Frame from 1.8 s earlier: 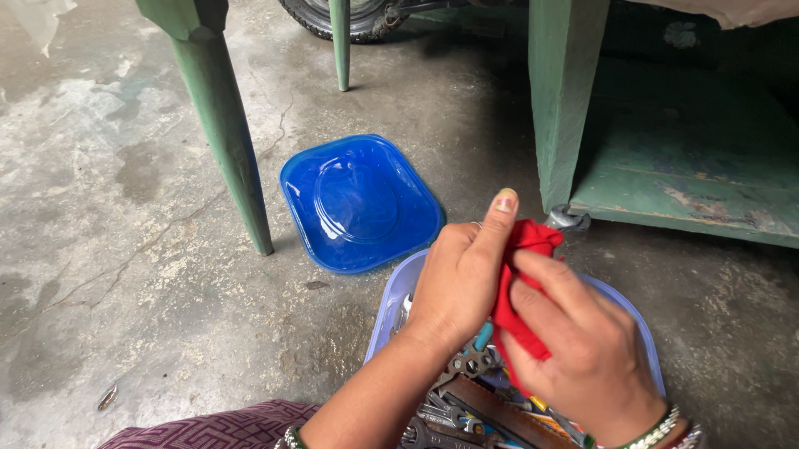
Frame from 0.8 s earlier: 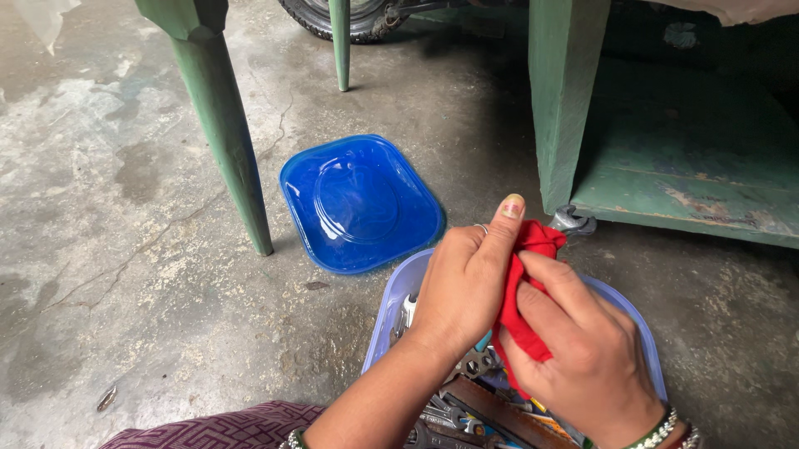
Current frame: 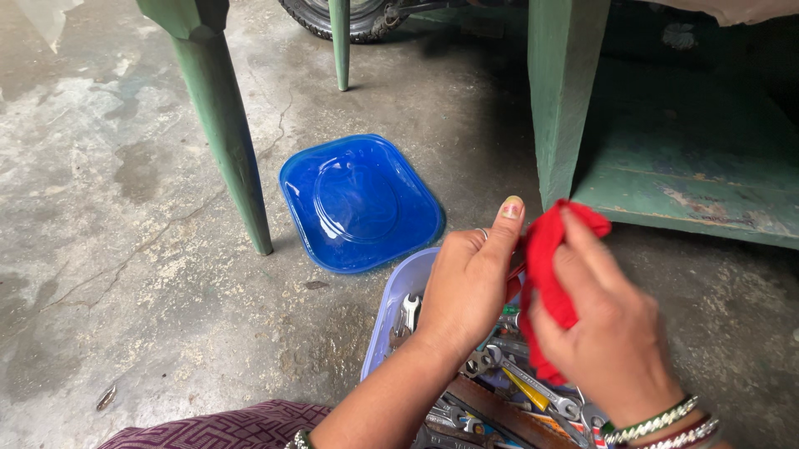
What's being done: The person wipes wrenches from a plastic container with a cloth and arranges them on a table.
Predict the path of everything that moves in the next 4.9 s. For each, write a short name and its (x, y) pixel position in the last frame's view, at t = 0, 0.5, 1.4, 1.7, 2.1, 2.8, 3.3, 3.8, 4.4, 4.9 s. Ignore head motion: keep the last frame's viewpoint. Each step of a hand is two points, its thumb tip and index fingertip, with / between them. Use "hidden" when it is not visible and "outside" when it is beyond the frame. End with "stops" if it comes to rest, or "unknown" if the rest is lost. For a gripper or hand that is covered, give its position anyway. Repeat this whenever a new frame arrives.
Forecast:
red cloth: (549, 268) (553, 268) (708, 152) outside outside outside outside outside outside outside
small silver open-end wrench: (517, 268) (518, 264) hidden hidden outside outside outside outside hidden hidden
left hand: (512, 203)/(533, 272) (508, 201)/(525, 278) (574, 123)/(619, 71) outside outside outside outside outside outside outside
right hand: (540, 299)/(553, 250) (542, 293)/(556, 250) (703, 135)/(757, 66) outside outside outside outside outside outside outside

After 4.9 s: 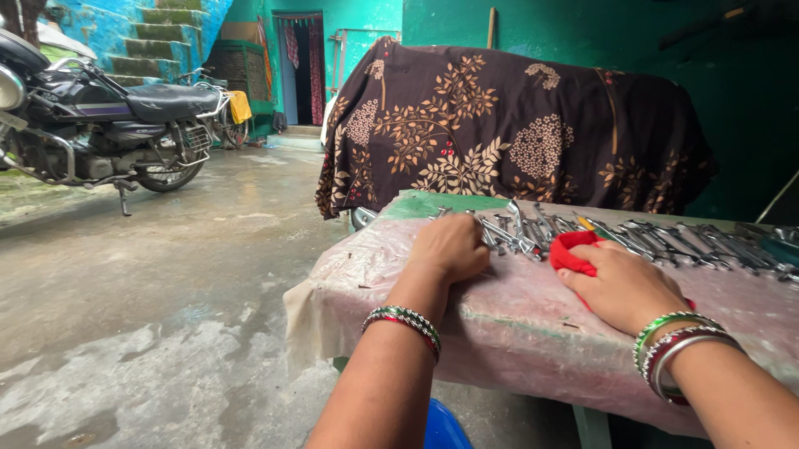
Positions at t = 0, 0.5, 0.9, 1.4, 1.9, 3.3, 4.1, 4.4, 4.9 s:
red cloth: (572, 253) (570, 254) (576, 254) (592, 408) outside outside outside outside outside
left hand: (473, 246)/(468, 240) (488, 252)/(475, 255) (515, 266)/(502, 252) outside/(591, 423) outside outside outside outside outside
right hand: (559, 275)/(571, 254) (560, 276)/(573, 252) (563, 273)/(575, 271) outside/(587, 422) outside outside outside outside outside

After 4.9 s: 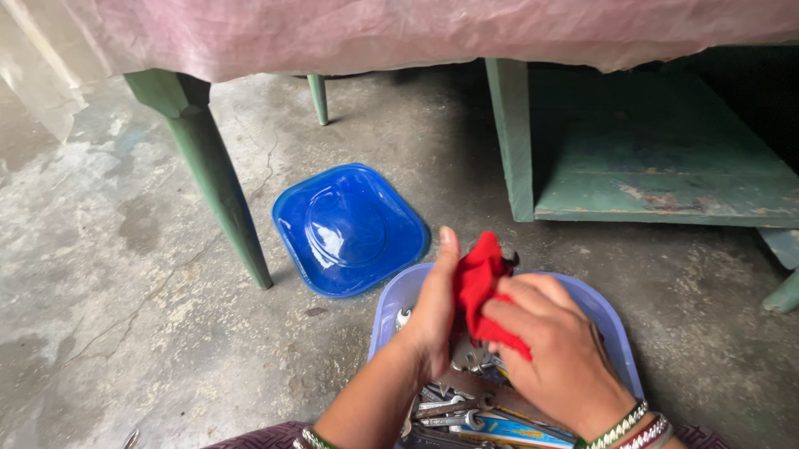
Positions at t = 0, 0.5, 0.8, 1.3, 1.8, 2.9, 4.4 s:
red cloth: (481, 287) (600, 262) (567, 290) (568, 290) (566, 260) (573, 288) (510, 272)
multi-hole spanner and silver wrench bunch: (472, 327) (485, 294) (505, 318) (516, 320) (474, 298) (484, 321) (492, 321)
left hand: (442, 230)/(509, 281) (477, 265)/(506, 285) (526, 296)/(533, 286) (518, 294)/(528, 306) (466, 255)/(497, 277) (504, 284)/(513, 292) (504, 276)/(521, 278)
right hand: (498, 340)/(489, 308) (596, 268)/(600, 231) (548, 267)/(556, 251) (552, 266)/(540, 260) (567, 271)/(568, 251) (572, 285)/(558, 253) (546, 307)/(536, 266)

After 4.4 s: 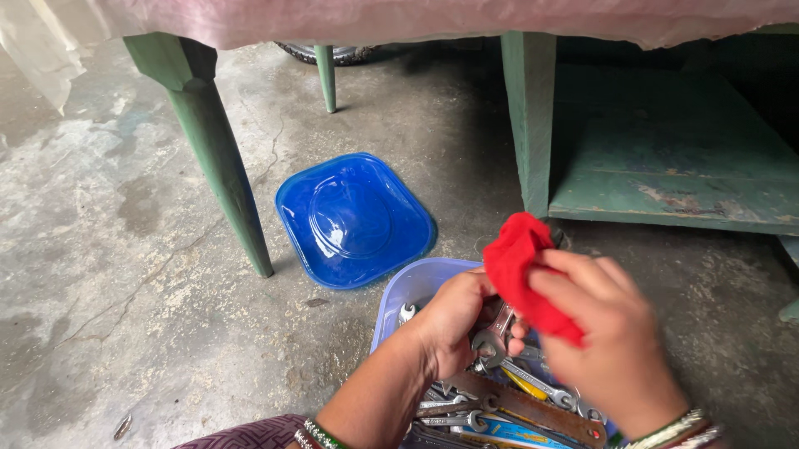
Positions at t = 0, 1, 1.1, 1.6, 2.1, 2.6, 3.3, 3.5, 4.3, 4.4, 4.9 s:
red cloth: (524, 272) (623, 260) (639, 255) (509, 288) (524, 275) (541, 272) (573, 294) (591, 293) (535, 313) (519, 323) (527, 313)
multi-hole spanner and silver wrench bunch: (502, 322) (522, 282) (518, 275) (510, 294) (502, 313) (509, 299) (502, 303) (502, 298) (504, 283) (507, 279) (507, 274)
left hand: (516, 276)/(534, 279) (508, 286)/(516, 279) (512, 288)/(519, 271) (533, 311)/(546, 302) (517, 299)/(531, 287) (511, 305)/(525, 276) (501, 257)/(523, 292) (477, 234)/(522, 283) (446, 211)/(521, 265) (447, 211)/(518, 264) (451, 207)/(514, 260)
right hand: (561, 309)/(552, 267) (620, 263)/(630, 233) (644, 258)/(651, 227) (530, 304)/(540, 274) (546, 321)/(535, 282) (563, 332)/(541, 289) (551, 290)/(569, 279) (582, 280)/(588, 257) (543, 358)/(522, 310) (545, 357)/(527, 311) (545, 345)/(527, 300)

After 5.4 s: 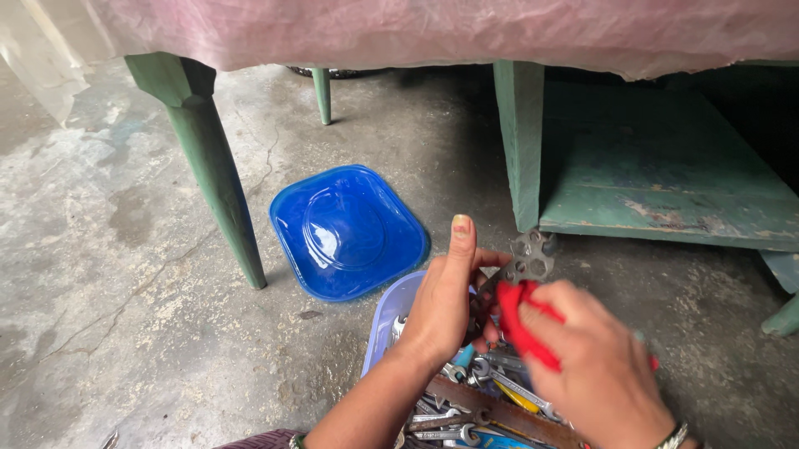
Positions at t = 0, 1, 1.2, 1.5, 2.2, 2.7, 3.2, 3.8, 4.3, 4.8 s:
red cloth: (524, 322) (575, 267) (590, 327) (579, 293) (547, 295) (607, 299) (611, 292) (606, 303) (606, 291) (619, 296)
multi-hole spanner and silver wrench bunch: (502, 284) (533, 313) (550, 321) (545, 319) (548, 318) (550, 317) (536, 302) (531, 315) (538, 296) (544, 295)
left hand: (452, 220)/(510, 268) (526, 259)/(532, 341) (533, 266)/(554, 330) (531, 262)/(544, 334) (485, 250)/(537, 298) (532, 260)/(532, 348) (529, 282)/(552, 297) (531, 287)/(552, 325) (546, 291)/(543, 306) (549, 302)/(542, 324)
right hand: (529, 346)/(521, 305) (550, 291)/(568, 271) (601, 262)/(607, 271) (556, 285)/(582, 271) (512, 312)/(533, 274) (617, 278)/(604, 276) (587, 270)/(586, 251) (611, 272)/(589, 253) (572, 275)/(572, 257) (594, 265)/(594, 258)

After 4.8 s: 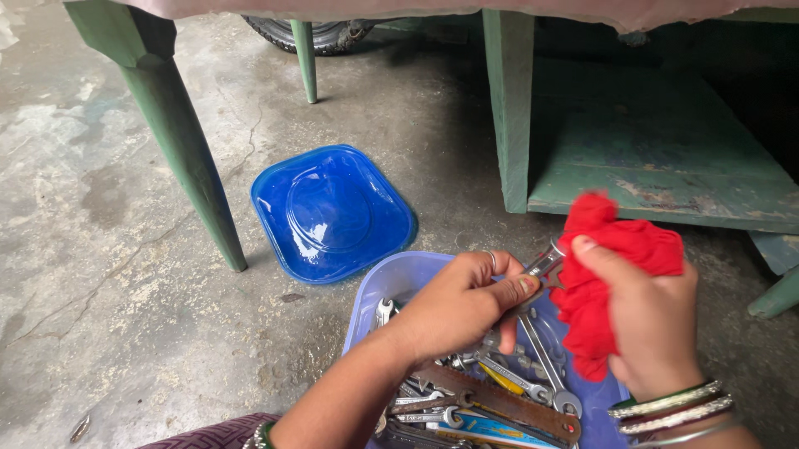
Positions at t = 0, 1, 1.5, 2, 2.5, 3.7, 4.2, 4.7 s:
red cloth: (608, 274) (592, 285) (533, 255) (585, 264) (539, 285) (559, 297) (590, 286) (508, 282)
multi-hole spanner and silver wrench bunch: (531, 274) (526, 288) (484, 278) (479, 264) (467, 245) (518, 280) (473, 261) (475, 308)
left hand: (536, 281)/(528, 304) (526, 303)/(512, 324) (497, 261)/(512, 286) (478, 263)/(488, 265) (484, 260)/(477, 257) (523, 299)/(541, 272) (466, 258)/(485, 254) (477, 247)/(511, 275)
right hand: (583, 243)/(583, 236) (548, 267)/(553, 275) (540, 283)/(556, 238) (567, 251)/(567, 234) (503, 293)/(503, 266) (534, 265)/(533, 252) (613, 253)/(593, 232) (504, 295)/(507, 255)

